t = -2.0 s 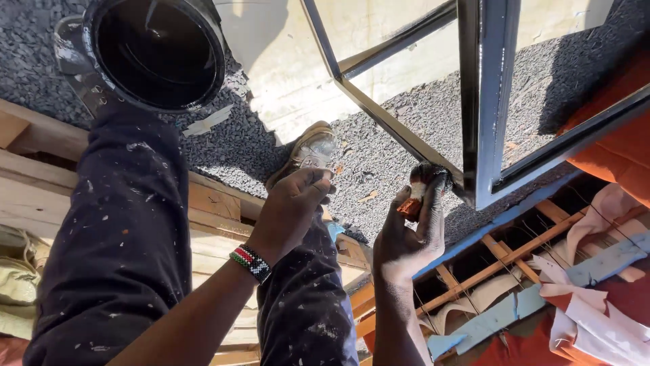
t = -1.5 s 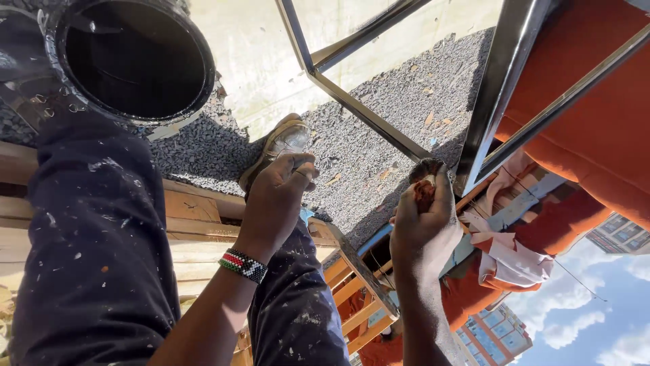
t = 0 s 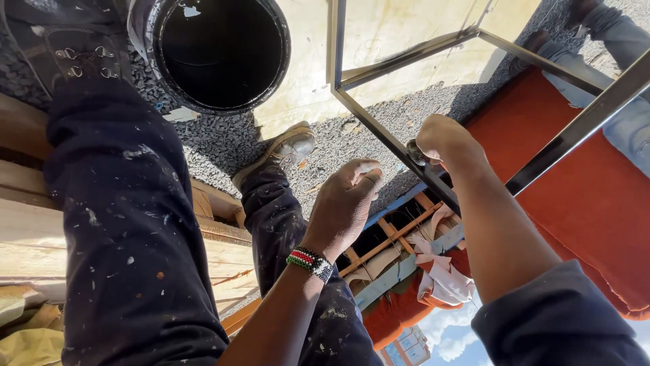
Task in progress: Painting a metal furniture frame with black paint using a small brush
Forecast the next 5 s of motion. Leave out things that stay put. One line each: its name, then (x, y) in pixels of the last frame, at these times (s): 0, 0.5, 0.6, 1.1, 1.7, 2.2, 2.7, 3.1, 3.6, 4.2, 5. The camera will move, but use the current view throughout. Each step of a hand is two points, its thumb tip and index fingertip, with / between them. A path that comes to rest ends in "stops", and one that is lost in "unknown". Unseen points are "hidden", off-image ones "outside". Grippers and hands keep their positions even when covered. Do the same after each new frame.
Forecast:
small sponge-tipped paint brush with orange handle: (419, 154) (381, 123) (363, 101) (372, 100) (435, 165) (351, 82) (344, 111) (314, 105) (293, 103) (376, 276) (427, 206)
left hand: (378, 171)/(376, 165) (354, 163)/(357, 159) (342, 151)/(344, 151) (340, 133)/(343, 131) (352, 128)/(356, 126) (334, 128)/(338, 128) (305, 136)/(308, 134) (264, 86)/(263, 101) outside (377, 138)/(365, 135) (387, 154)/(380, 138)
right hand: (431, 147)/(428, 153) (387, 117)/(382, 118) (366, 97)/(363, 97) (377, 96)/(370, 94) (442, 159)/(443, 158) (353, 84)/(350, 83) (338, 103)/(343, 99) (315, 103)/(320, 106) (303, 118)/(304, 81) (386, 275)/(385, 271) (433, 204)/(437, 203)

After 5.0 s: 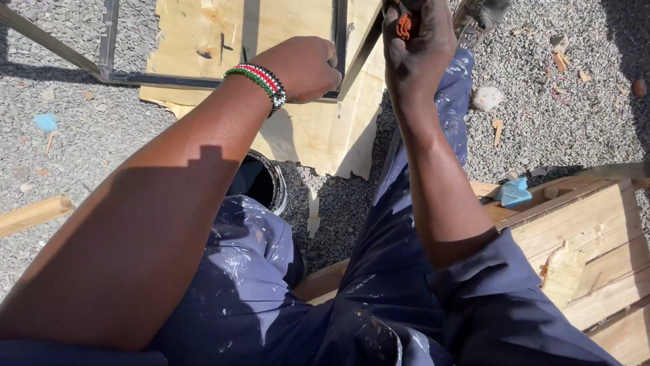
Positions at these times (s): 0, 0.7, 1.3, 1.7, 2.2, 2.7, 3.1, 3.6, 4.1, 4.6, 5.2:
small sponge-tipped paint brush with orange handle: (404, 20) (359, 103) (402, 15) outside (366, 75) (354, 97) (335, 116) (377, 51) outside (253, 42) (298, 138)
left hand: (329, 76)/(323, 79) (321, 95)/(320, 88) (324, 91)/(320, 89) (320, 98)/(315, 90) (336, 99)/(328, 90) (341, 105)/(330, 100) (328, 107)/(317, 101) (287, 49)/(277, 44) (261, 16)/(249, 10) outside (219, 174)/(219, 200)
right hand: (400, 10)/(401, 4) (362, 101)/(366, 102) (410, 18)/(414, 16) outside (361, 72)/(368, 74) (359, 96)/(358, 92) (336, 113)/(334, 112) (379, 49)/(374, 46) outside (246, 47)/(273, 31) (298, 140)/(305, 138)

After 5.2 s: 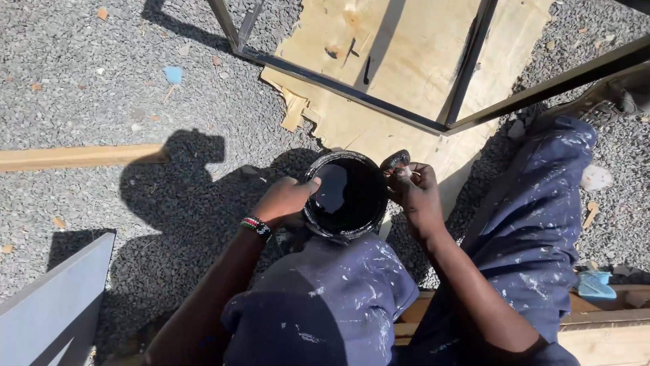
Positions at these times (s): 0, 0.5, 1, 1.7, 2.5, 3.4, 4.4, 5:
small sponge-tipped paint brush with orange handle: (399, 166) (432, 127) (405, 140) (379, 152) (382, 151) (385, 178) (464, 133) (446, 146)
open can of black paint: (343, 196) (374, 148) (375, 142) (376, 138) (374, 135) (370, 139) (382, 153) (382, 153)
left hand: (321, 180)/(305, 203) (329, 135)/(325, 131) (331, 132)/(328, 127) (332, 125)/(330, 122) (333, 123)/(332, 119) (329, 128)/(326, 125) (518, 154)/(466, 143) (500, 153)/(458, 140)
right hand: (401, 168)/(405, 167) (432, 125)/(434, 128) (379, 127)/(380, 130) (380, 153)/(374, 144) (380, 143)/(382, 144) (385, 165)/(384, 166) (462, 134)/(466, 139) (449, 147)/(455, 149)

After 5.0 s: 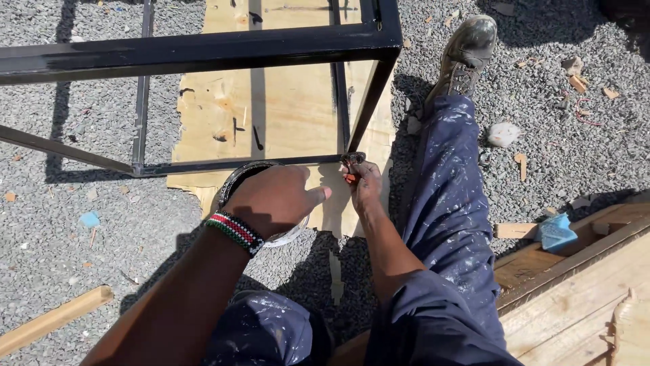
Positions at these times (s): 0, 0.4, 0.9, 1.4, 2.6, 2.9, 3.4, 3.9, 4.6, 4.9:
small sponge-tipped paint brush with orange handle: (351, 166) (369, 123) outside (382, 110) (392, 102) (435, 39) (192, 84) (415, 69) outside (190, 72)
left hand: (325, 188)/(305, 184) (312, 175)/(296, 171) (324, 167)/(299, 171) (314, 176)/(298, 175) (331, 166)/(318, 151) (305, 154)/(299, 151) (90, 61)/(102, 111) outside/(30, 91) outside outside
right hand: (354, 165)/(361, 164) (372, 118)/(383, 118) outside (373, 115)/(381, 109) (397, 95)/(403, 97) (445, 39)/(458, 28) (199, 109)/(184, 76) (416, 80)/(421, 66) outside (203, 93)/(195, 85)

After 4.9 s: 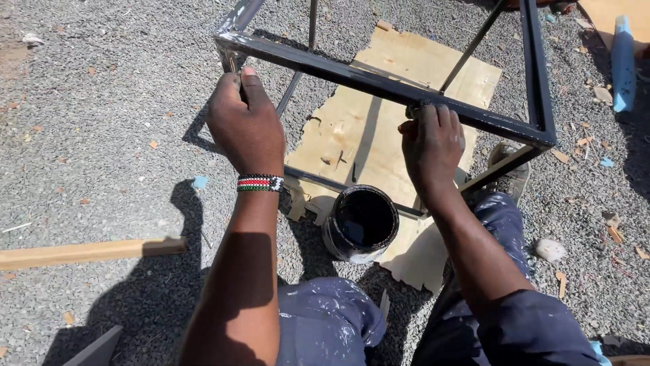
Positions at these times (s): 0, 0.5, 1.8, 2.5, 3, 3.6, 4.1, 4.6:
small sponge-tipped paint brush with orange handle: (414, 113) (438, 123) (372, 73) (369, 77) (329, 57) (285, 45) (467, 93) (356, 73)
left hand: (243, 71)/(251, 103) (312, 94)/(314, 93) (295, 102)/(307, 105) (267, 101)/(272, 104) (304, 102)/(308, 105) (291, 113)/(296, 116) (314, 105)/(320, 114) (290, 96)/(294, 105)
right hand: (410, 127)/(416, 121) (429, 123)/(436, 119) (385, 71)/(372, 70) (368, 76)/(366, 76) (334, 39)/(327, 50) (279, 41)/(286, 37) (475, 88)/(474, 94) (355, 71)/(359, 66)

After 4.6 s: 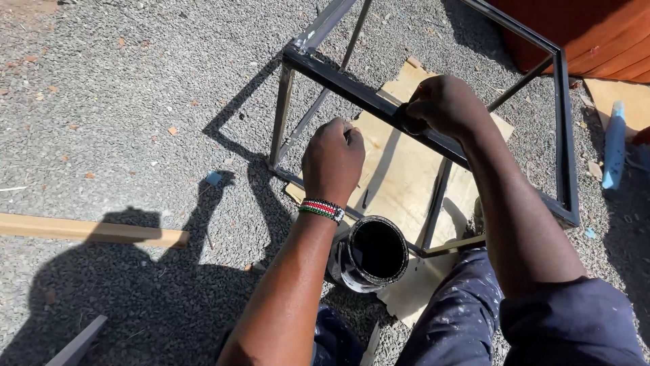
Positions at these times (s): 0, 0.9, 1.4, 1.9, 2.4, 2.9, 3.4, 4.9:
small sponge-tipped paint brush with orange handle: (409, 118) (456, 158) (482, 180) (610, 238) (482, 157) (398, 257) hidden (365, 259)
left hand: (354, 131)/(353, 138) (283, 114)/(291, 113) (420, 172)/(410, 178) (482, 201)/(466, 207) (421, 160)/(414, 186) (369, 195)/(371, 194) (387, 192)/(380, 195) (386, 184)/(376, 186)
right hand: (411, 116)/(413, 111) (309, 102)/(318, 76) (477, 194)/(495, 188) (602, 240)/(619, 241) (481, 156)/(489, 164) (392, 265)/(395, 251) (365, 246)/(364, 248) (377, 254)/(377, 253)

